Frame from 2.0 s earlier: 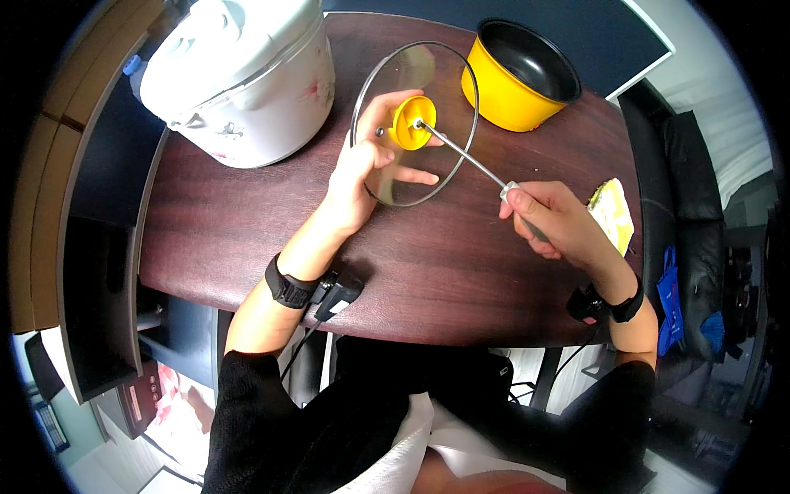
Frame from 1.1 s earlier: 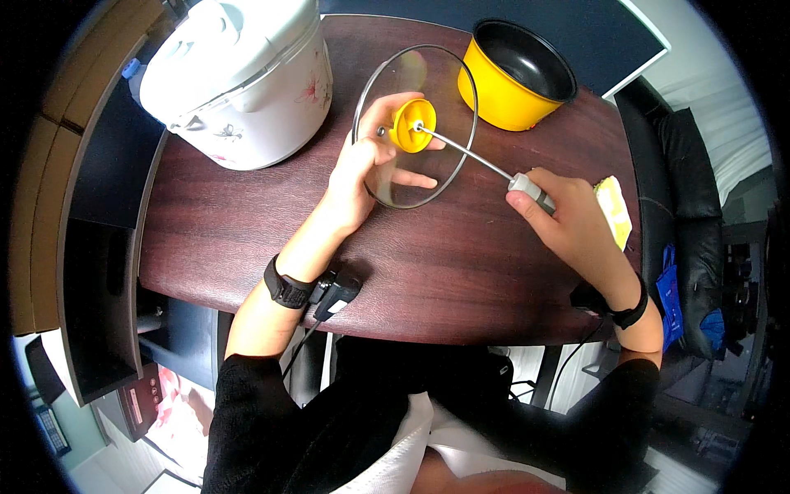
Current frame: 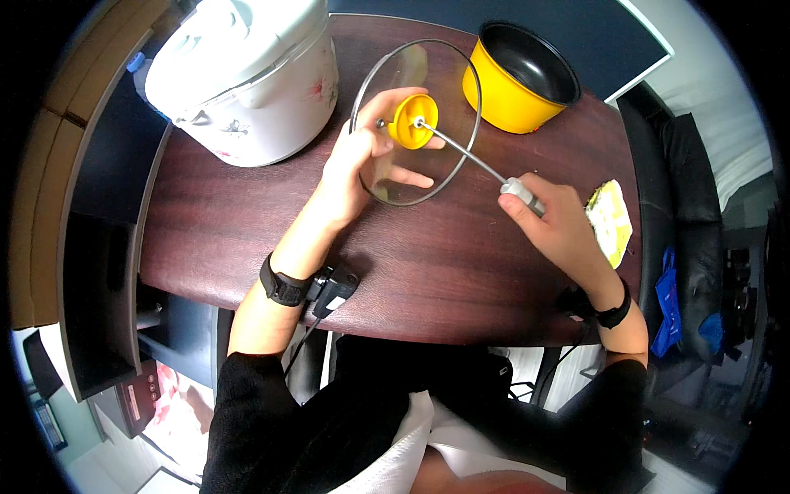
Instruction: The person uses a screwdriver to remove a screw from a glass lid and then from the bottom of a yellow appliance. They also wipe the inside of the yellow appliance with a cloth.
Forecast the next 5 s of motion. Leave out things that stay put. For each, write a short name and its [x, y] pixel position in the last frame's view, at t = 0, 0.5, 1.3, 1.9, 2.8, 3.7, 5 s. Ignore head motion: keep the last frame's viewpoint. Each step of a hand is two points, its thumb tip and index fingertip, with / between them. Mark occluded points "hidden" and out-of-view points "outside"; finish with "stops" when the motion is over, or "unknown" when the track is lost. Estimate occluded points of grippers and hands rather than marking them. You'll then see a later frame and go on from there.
gray and white screwdriver: [491, 173] [499, 173] [474, 196] [497, 166] [492, 174] [498, 167] [477, 179]
left hand: [387, 138]/[425, 93] [394, 141]/[436, 106] [392, 147]/[413, 91] [388, 146]/[429, 104] [391, 139]/[429, 101] [395, 145]/[432, 111] [389, 165]/[413, 79]
right hand: [502, 199]/[515, 206] [513, 191]/[537, 204] [492, 188]/[484, 242] [506, 186]/[532, 194] [505, 193]/[527, 206] [511, 190]/[538, 194] [499, 188]/[490, 219]

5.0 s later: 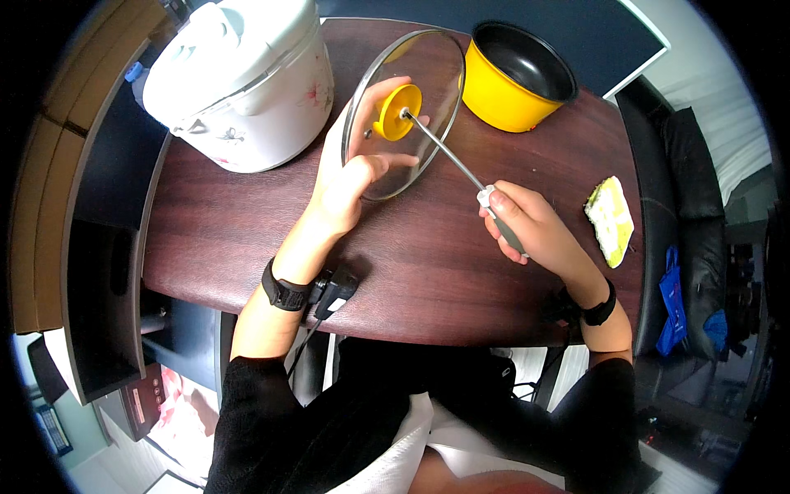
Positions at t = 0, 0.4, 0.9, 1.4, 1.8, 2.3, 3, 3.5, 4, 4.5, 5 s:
glass lid with yellow knob: [401, 114] [399, 113] [396, 112] [400, 115] [412, 127] [411, 125] [427, 139] [422, 140] [418, 131] stops
gray and white screwdriver: [473, 179] [468, 178] [462, 188] [473, 170] [487, 171] [483, 175] [531, 129] [527, 139] [496, 177] stops
left hand: [382, 167]/[404, 81] [385, 170]/[400, 81] [383, 168]/[399, 85] [373, 156]/[404, 85] [381, 157]/[419, 98] [375, 157]/[416, 95] [369, 131]/[430, 111] [352, 128]/[418, 111] [372, 142]/[412, 102] [376, 148]/[412, 99] [383, 152]/[415, 101]
right hand: [495, 188]/[487, 219] [485, 194]/[483, 224] [479, 191]/[472, 234] [490, 193]/[497, 213] [500, 198]/[518, 195] [498, 197]/[505, 207] [534, 159]/[540, 179] [528, 171]/[544, 183] [510, 206]/[524, 206] stops

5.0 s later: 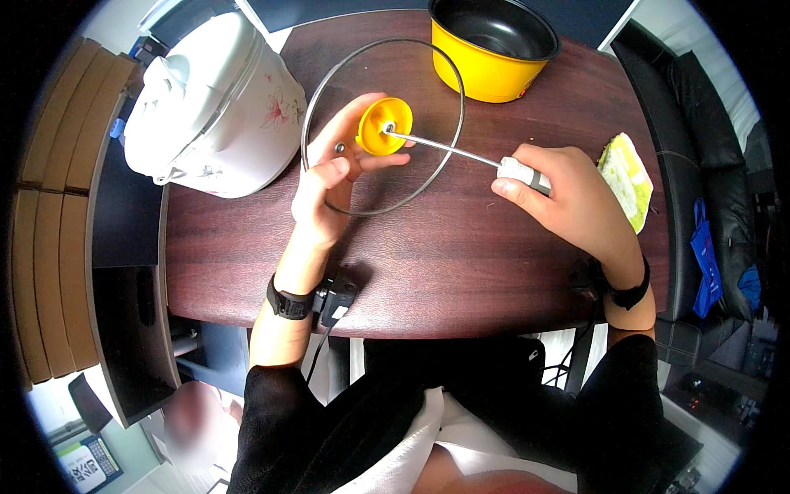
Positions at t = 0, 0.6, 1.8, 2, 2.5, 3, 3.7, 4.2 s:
glass lid with yellow knob: [384, 127] [382, 128] [368, 117] [366, 118] [359, 115] [358, 116] [355, 116] [361, 119]
gray and white screwdriver: [483, 159] [478, 159] [460, 178] [452, 182] [447, 181] [444, 183] [440, 187] [441, 195]
left hand: [342, 160]/[377, 96] [345, 172]/[382, 98] [360, 180]/[359, 87] [366, 181]/[351, 90] [360, 194]/[348, 82] [355, 185]/[346, 81] [363, 182]/[347, 85] [359, 178]/[352, 91]
right hand: [499, 186]/[520, 183] [493, 186]/[520, 181] [476, 182]/[483, 223] [464, 193]/[474, 231] [457, 197]/[472, 229] [462, 193]/[471, 233] [459, 189]/[466, 240] [459, 186]/[460, 243]

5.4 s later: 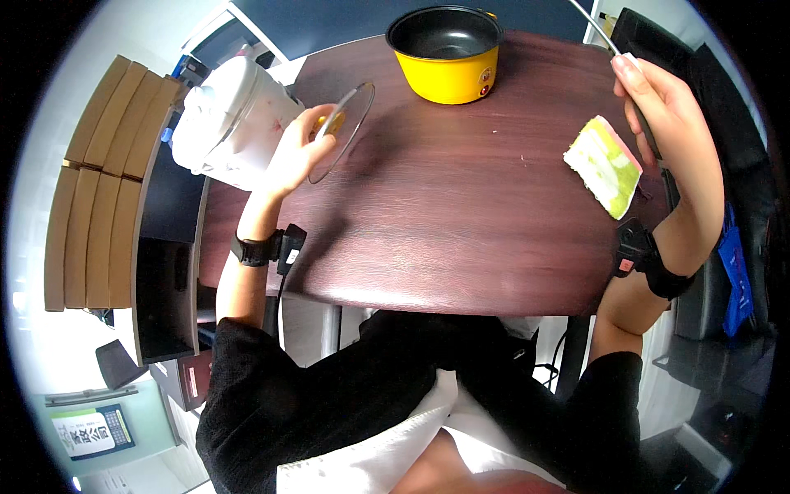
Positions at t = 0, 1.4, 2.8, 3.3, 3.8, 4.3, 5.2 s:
glass lid with yellow knob: [338, 128] [257, 223] [257, 228] [264, 224] [264, 226] [267, 220] [253, 206]
gray and white screwdriver: [620, 58] [424, 208] stops
green and white cloth: [605, 165] [605, 165] [715, 208] [426, 138] [500, 126] [709, 177] [633, 159]
left hand: [332, 136]/[338, 108] [270, 256]/[252, 212] [272, 257]/[253, 217] [280, 256]/[261, 214] [283, 258]/[265, 214] [286, 251]/[266, 209] [210, 223]/[247, 182]
right hand: [618, 59]/[621, 97] [440, 225]/[455, 206] [722, 198]/[716, 183] [463, 132]/[432, 121] [538, 142]/[513, 130] [715, 175]/[714, 161] [648, 173]/[639, 153]

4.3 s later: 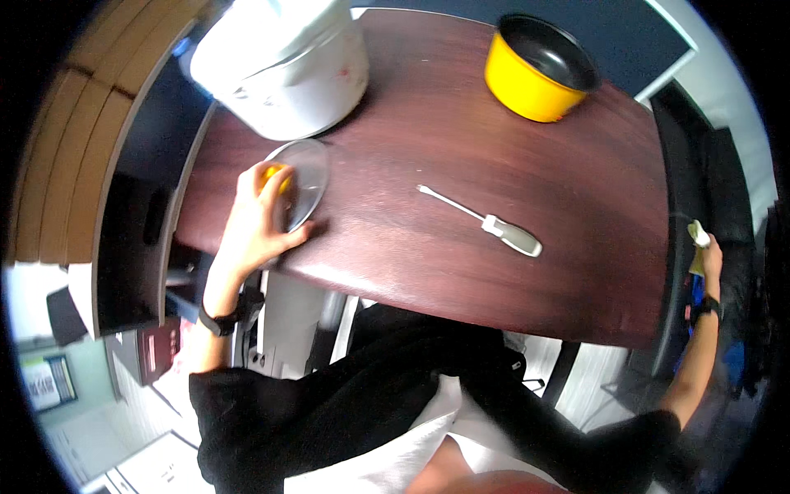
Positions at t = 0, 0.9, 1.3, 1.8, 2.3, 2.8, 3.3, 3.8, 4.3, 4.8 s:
glass lid with yellow knob: [290, 183] [301, 165] [329, 157] [401, 65] [410, 80] [402, 81] [402, 82] [403, 86] [409, 90] [409, 92]
gray and white screwdriver: [485, 221] [485, 221] [485, 221] [487, 220] [511, 142] [482, 124] [483, 121] [484, 122] [486, 137] [481, 137]
green and white cloth: [699, 245] [648, 216] [643, 223] stops
left hand: [306, 226]/[293, 169] [238, 175]/[295, 131] [246, 176]/[322, 120] [350, 93]/[393, 32] [369, 102]/[404, 52] [364, 100]/[399, 55] [366, 111]/[400, 57] [369, 114]/[403, 60] [383, 127]/[417, 69] [386, 132]/[415, 72]
right hand: [705, 245]/[707, 233] [658, 232]/[655, 213] [640, 225]/[645, 206] [517, 247]/[524, 226] [556, 176]/[534, 164] [521, 170]/[521, 138] [521, 170]/[523, 135] [523, 174]/[522, 138] [515, 189]/[515, 148] [508, 187]/[509, 152]

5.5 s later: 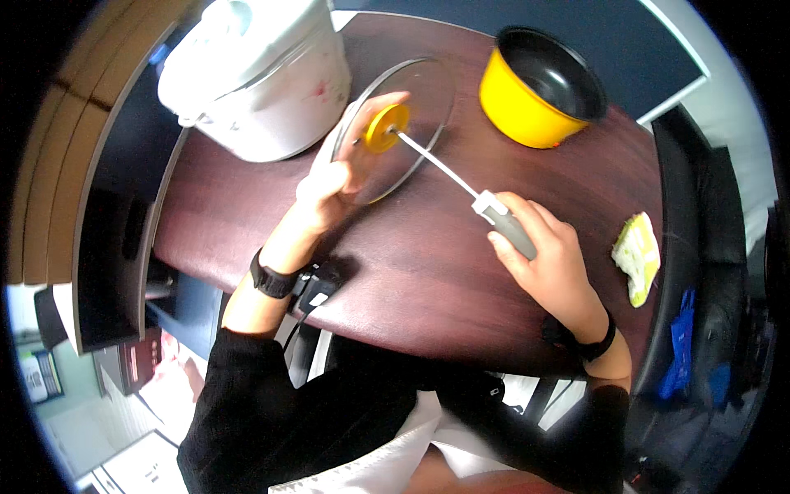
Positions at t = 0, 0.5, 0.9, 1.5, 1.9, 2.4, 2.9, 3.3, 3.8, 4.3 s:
glass lid with yellow knob: [390, 130] [285, 192] [252, 231] [245, 214] [246, 205] [231, 208] stops
gray and white screwdriver: [473, 194] [595, 256] [510, 287] [363, 228] [345, 153] [417, 169] stops
green and white cloth: [637, 257] [637, 257] [637, 257] [637, 257] [637, 257] [627, 256] [627, 246] [650, 243] [648, 229] [564, 200]
yellow pot with black interior: [541, 88] [541, 88] [541, 88] [541, 88] [541, 88] [541, 88] [528, 85] [526, 85] [551, 160] [566, 181]
left hand: [350, 172]/[400, 98] [276, 255]/[292, 157] [249, 280]/[251, 207] [270, 268]/[249, 196] [258, 253]/[251, 193] [385, 200]/[374, 160] [498, 61]/[487, 65] [490, 45]/[509, 20] [543, 97]/[580, 84] [583, 153]/[584, 111]
right hand: [495, 238]/[500, 199] [543, 249]/[545, 232] [488, 272]/[500, 253] [353, 207]/[370, 229] [335, 160]/[343, 170] [612, 230]/[633, 207] [621, 265]/[630, 238] [673, 250]/[660, 234] [661, 248]/[665, 222] [559, 232]/[561, 206]

